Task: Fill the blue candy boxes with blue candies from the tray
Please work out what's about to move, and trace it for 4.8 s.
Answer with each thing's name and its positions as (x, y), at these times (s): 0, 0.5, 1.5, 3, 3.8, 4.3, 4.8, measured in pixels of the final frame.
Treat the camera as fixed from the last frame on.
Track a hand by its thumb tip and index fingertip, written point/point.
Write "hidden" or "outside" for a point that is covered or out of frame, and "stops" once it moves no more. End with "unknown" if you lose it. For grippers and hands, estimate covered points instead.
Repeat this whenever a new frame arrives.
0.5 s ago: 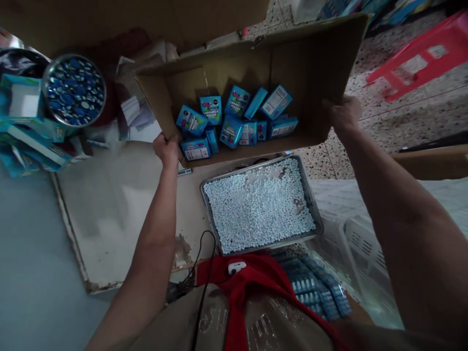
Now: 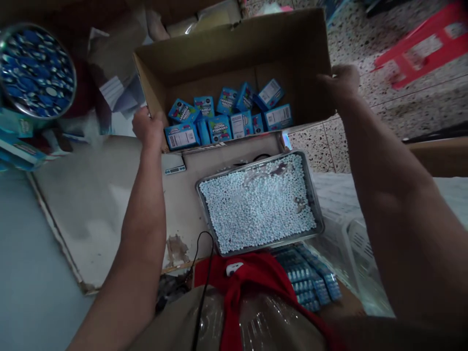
large cardboard box holding blue candy boxes: (235, 83) (235, 98) stops
metal tray of light blue candies: (259, 203) (261, 205) (257, 216) stops
black scissors: (257, 159) (257, 159) hidden (269, 158) (269, 158) (269, 158) (265, 158)
right hand: (321, 79)/(330, 77) (302, 157)/(297, 161) unknown

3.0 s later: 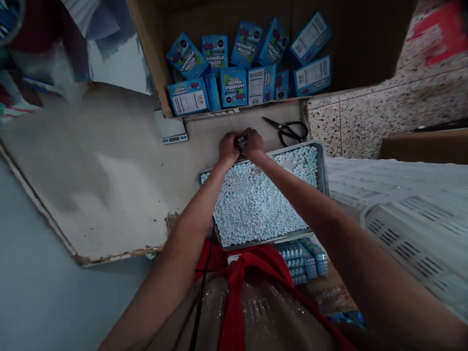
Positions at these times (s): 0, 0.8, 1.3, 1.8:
left hand: (235, 145)/(241, 141) (241, 191)/(249, 185) (223, 145)/(221, 141) (249, 168)/(252, 155)
right hand: (243, 148)/(240, 139) (267, 172)/(265, 168) (267, 150)/(263, 148) (288, 131)/(293, 129)

